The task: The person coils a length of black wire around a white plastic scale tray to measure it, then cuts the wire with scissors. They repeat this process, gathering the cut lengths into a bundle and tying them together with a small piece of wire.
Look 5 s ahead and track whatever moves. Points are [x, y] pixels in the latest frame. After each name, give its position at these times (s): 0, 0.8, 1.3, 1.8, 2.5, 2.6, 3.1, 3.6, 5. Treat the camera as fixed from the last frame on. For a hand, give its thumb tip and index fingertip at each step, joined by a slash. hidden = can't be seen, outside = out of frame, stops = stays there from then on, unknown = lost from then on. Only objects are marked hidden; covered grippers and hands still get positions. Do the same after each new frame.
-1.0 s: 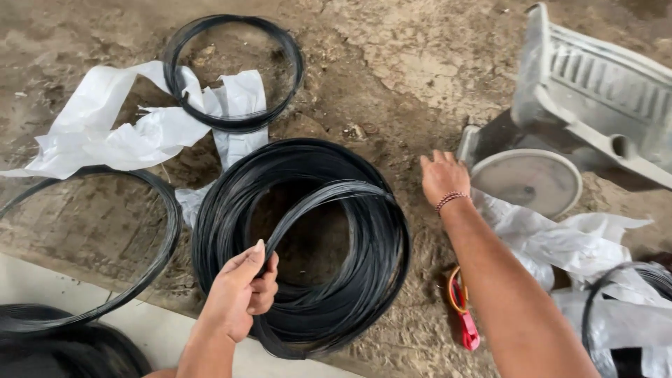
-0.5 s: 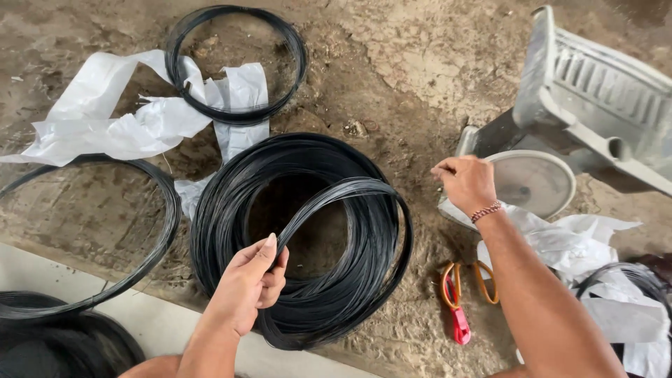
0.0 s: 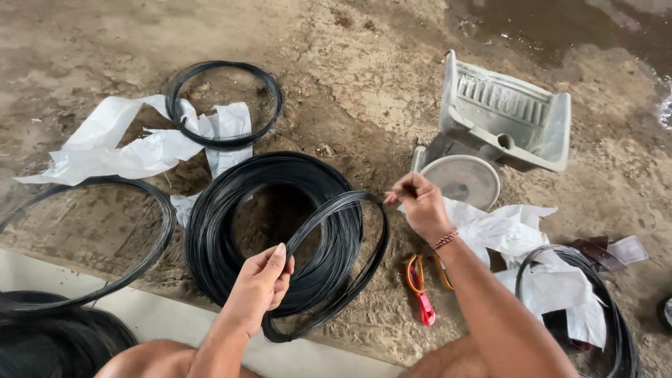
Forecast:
small black wire coil: [326, 266] [371, 293] [375, 290] [389, 299] [391, 307] [386, 308] [395, 298] [390, 292] [404, 296]
short thin tie wire: [391, 197] [371, 274] [365, 277] [371, 268] [384, 266] [397, 282] [372, 278] hidden hidden
left hand: [283, 247]/[291, 273] [361, 263]/[350, 291] [355, 259]/[356, 288] [377, 281]/[381, 303] [385, 288]/[378, 310] [376, 284]/[370, 305] [375, 293]/[369, 311] stops
right hand: [402, 189]/[399, 194] [374, 280]/[373, 277] [371, 276]/[373, 286] [367, 263]/[360, 257] [377, 244]/[371, 247] [388, 255]/[383, 270] [382, 263]/[385, 261] [345, 279]/[353, 291] [386, 260]/[386, 256]

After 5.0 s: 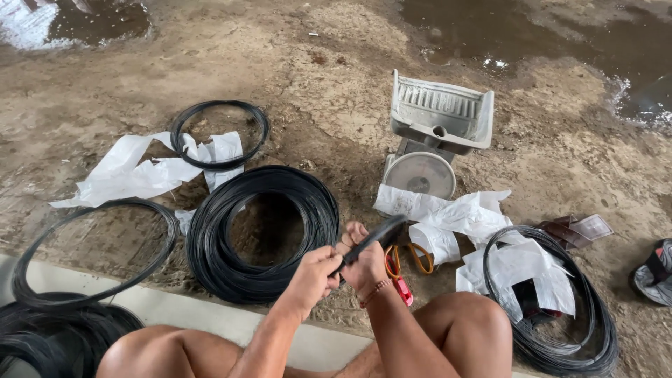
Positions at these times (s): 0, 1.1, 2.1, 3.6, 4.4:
small black wire coil: [359, 255] [347, 251] [361, 258] [350, 249] [347, 238]
left hand: [339, 254]/[333, 267] [332, 246]/[326, 256] [348, 255]/[349, 262] [335, 244]/[341, 251] [335, 245]/[327, 263]
right hand: [349, 234]/[349, 231] [346, 247]/[336, 255] [333, 241]/[331, 230] [337, 237]/[339, 242] [340, 244]/[334, 242]

